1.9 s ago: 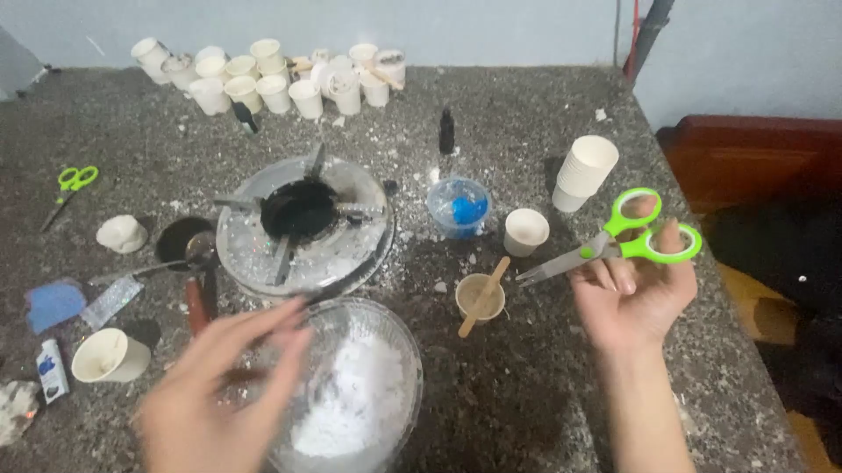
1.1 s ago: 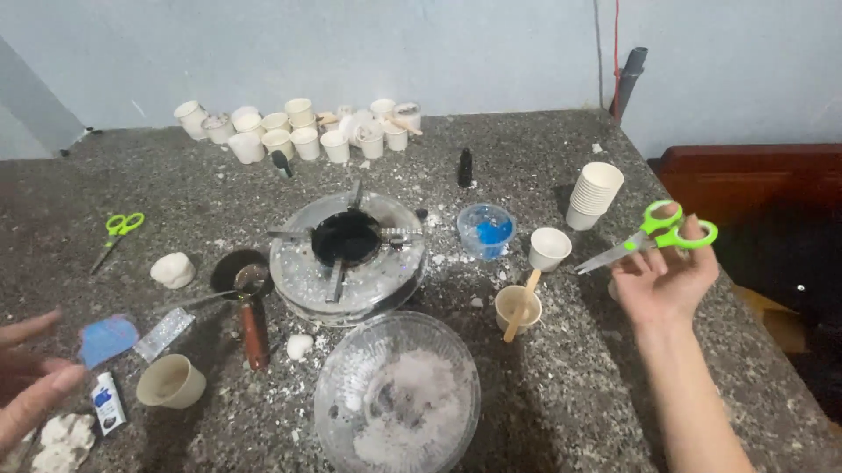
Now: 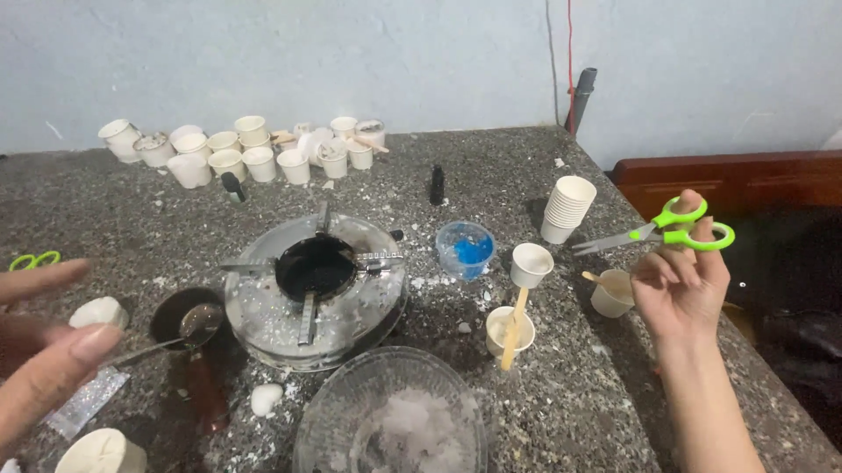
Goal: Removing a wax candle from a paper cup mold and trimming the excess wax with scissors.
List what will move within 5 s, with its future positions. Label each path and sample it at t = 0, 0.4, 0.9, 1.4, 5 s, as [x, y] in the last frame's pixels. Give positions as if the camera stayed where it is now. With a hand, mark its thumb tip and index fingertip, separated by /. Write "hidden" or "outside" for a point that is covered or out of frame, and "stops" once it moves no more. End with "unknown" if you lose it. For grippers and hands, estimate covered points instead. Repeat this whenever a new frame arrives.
large green-handled scissors: [647, 233] [632, 253] [580, 462] [579, 410] [556, 437]
white paper cup with wax and wick: [613, 293] [613, 293] [613, 293] [613, 293] [578, 294]
left hand: [108, 334]/[88, 263] [150, 319]/[126, 243] [214, 317]/[200, 266] [25, 302]/[22, 253] unknown
right hand: [709, 219]/[696, 201] [648, 242]/[655, 216] [603, 470]/[566, 467] outside/[565, 445] [567, 315]/[587, 265]

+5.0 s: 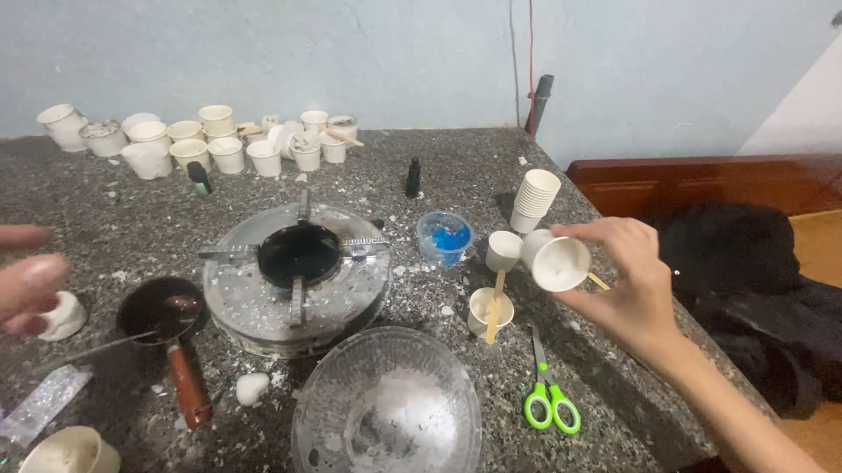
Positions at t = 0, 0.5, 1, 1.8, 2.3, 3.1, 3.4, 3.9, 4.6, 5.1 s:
white paper cup with wax and wick: [556, 260] [438, 247] [401, 237] [408, 229] [407, 240] [399, 203] [400, 202] [404, 204] [333, 171] [368, 189]
right hand: [545, 283]/[563, 235] [421, 270]/[447, 204] [377, 281]/[397, 188] [387, 259]/[414, 197] [383, 284]/[391, 201] [390, 228]/[398, 203] [389, 228]/[403, 200] [388, 225]/[398, 195] [468, 204]/[457, 149] [506, 254]/[515, 263]

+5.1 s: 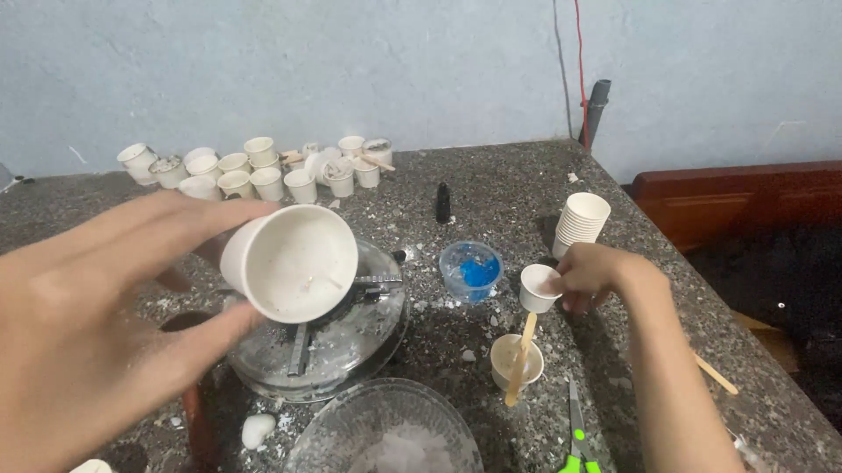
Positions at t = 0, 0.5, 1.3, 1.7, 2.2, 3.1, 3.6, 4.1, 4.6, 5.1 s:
white paper cup with wax and wick: [292, 263] [304, 261] [373, 241] [465, 263] [597, 277] stops
white paper cup with wax: [539, 288] [539, 288] [539, 288] [539, 288] [539, 288] [540, 289] [395, 258] [365, 285] stops
left hand: [254, 298]/[269, 211] [268, 292]/[280, 210] [369, 303]/[361, 210] [437, 322]/[437, 240] unknown
right hand: [543, 289]/[555, 299] [544, 282]/[557, 291] [463, 303]/[434, 166] [494, 309]/[448, 232] [588, 280]/[589, 262] [545, 300]/[527, 273] [406, 309]/[385, 214] [367, 320]/[371, 297] [380, 322]/[346, 296] [383, 322]/[369, 299]

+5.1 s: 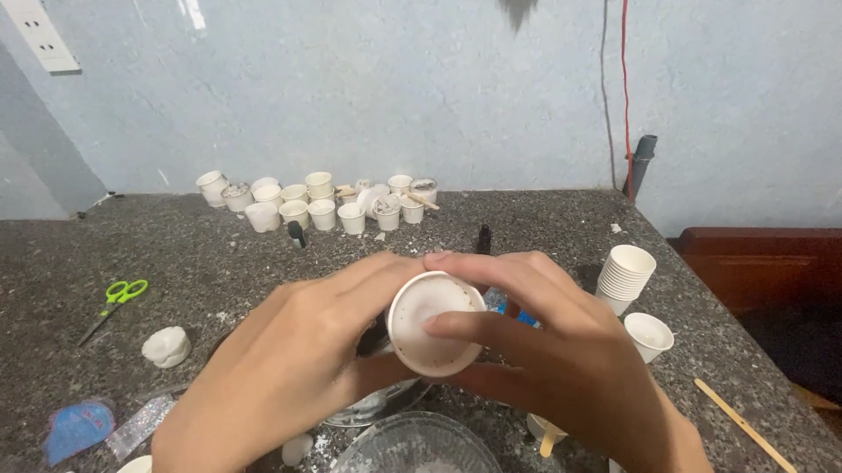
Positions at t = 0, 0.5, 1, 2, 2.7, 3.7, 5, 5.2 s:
large green-handled scissors: outside outside outside outside outside [540, 207] [335, 368] [381, 325]
white paper cup with wax: [435, 323] [441, 317] [437, 277] [386, 241] [285, 243] [240, 218] [43, 143] [86, 144]
round metal burner stove: [371, 357] [371, 357] [371, 357] [371, 357] [371, 357] [371, 357] [345, 324] [355, 310]
left hand: [421, 364]/[447, 276] [427, 362]/[442, 266] [427, 308]/[424, 229] [416, 274]/[371, 191] [392, 242]/[329, 169] [336, 241]/[338, 153] [3, 150]/[10, 78] [74, 151]/[72, 87]
right hand: [442, 354]/[437, 331] [437, 355]/[444, 312] [466, 318]/[444, 294] outside outside [526, 277]/[520, 229] [365, 369]/[360, 359] [402, 341]/[398, 327]

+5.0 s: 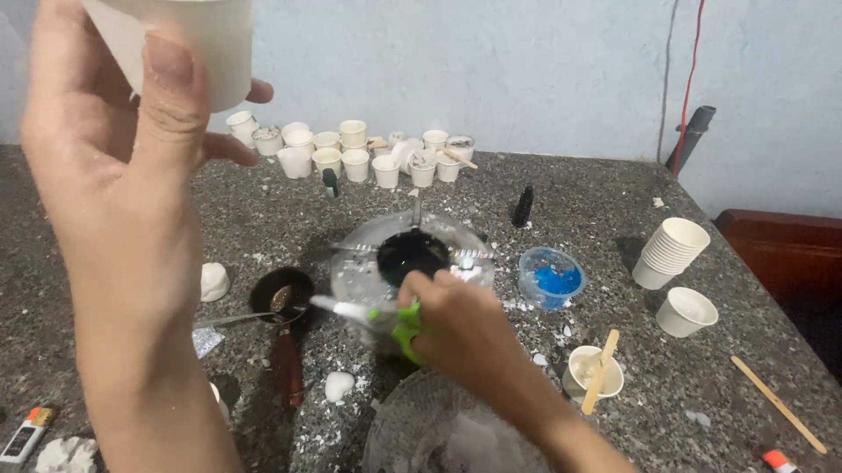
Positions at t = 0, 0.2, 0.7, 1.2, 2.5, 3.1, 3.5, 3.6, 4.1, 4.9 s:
large green-handled scissors: [384, 319] [433, 282] [617, 241] [591, 213] [555, 230] [520, 249] [510, 247] [504, 251] [453, 253] [536, 279]
white paper cup with wax: [178, 46] [220, 51] [380, 109] [394, 113] [461, 200] [440, 188] [434, 197] [430, 194] [399, 188] [366, 157]
round metal burner stove: [412, 276] [429, 262] [474, 260] stops
left hand: [174, 41]/outside [229, 53]/outside [380, 133]/[376, 80] [418, 164]/[394, 88] [466, 213]/[485, 165] [458, 190]/[460, 159] [434, 191]/[442, 179] [436, 185]/[438, 167] [413, 162]/[415, 145] [420, 165]/[385, 124]
right hand: [416, 322]/[411, 312] [456, 299]/[452, 284] [580, 278]/[597, 271] [595, 259]/[581, 219] [587, 273]/[548, 218] [540, 285]/[502, 250] [512, 280]/[494, 246] [510, 281]/[489, 245] [467, 288]/[422, 266] [548, 313]/[516, 280]

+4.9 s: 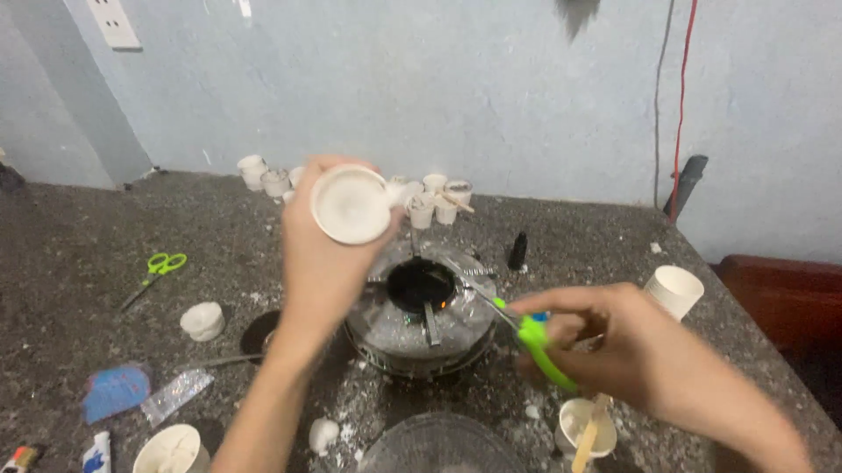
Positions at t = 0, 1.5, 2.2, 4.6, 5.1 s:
large green-handled scissors: [516, 322] [487, 402] [462, 400] [481, 383] [481, 383]
white paper cup with wax: [351, 204] [334, 193] [341, 203] [428, 280] [425, 288]
left hand: [403, 211]/[369, 175] [403, 215]/[364, 166] [404, 218]/[373, 176] [441, 325]/[446, 267] [443, 323]/[451, 267]
right hand: [527, 357]/[498, 322] [502, 379]/[504, 393] [480, 385]/[479, 384] unknown

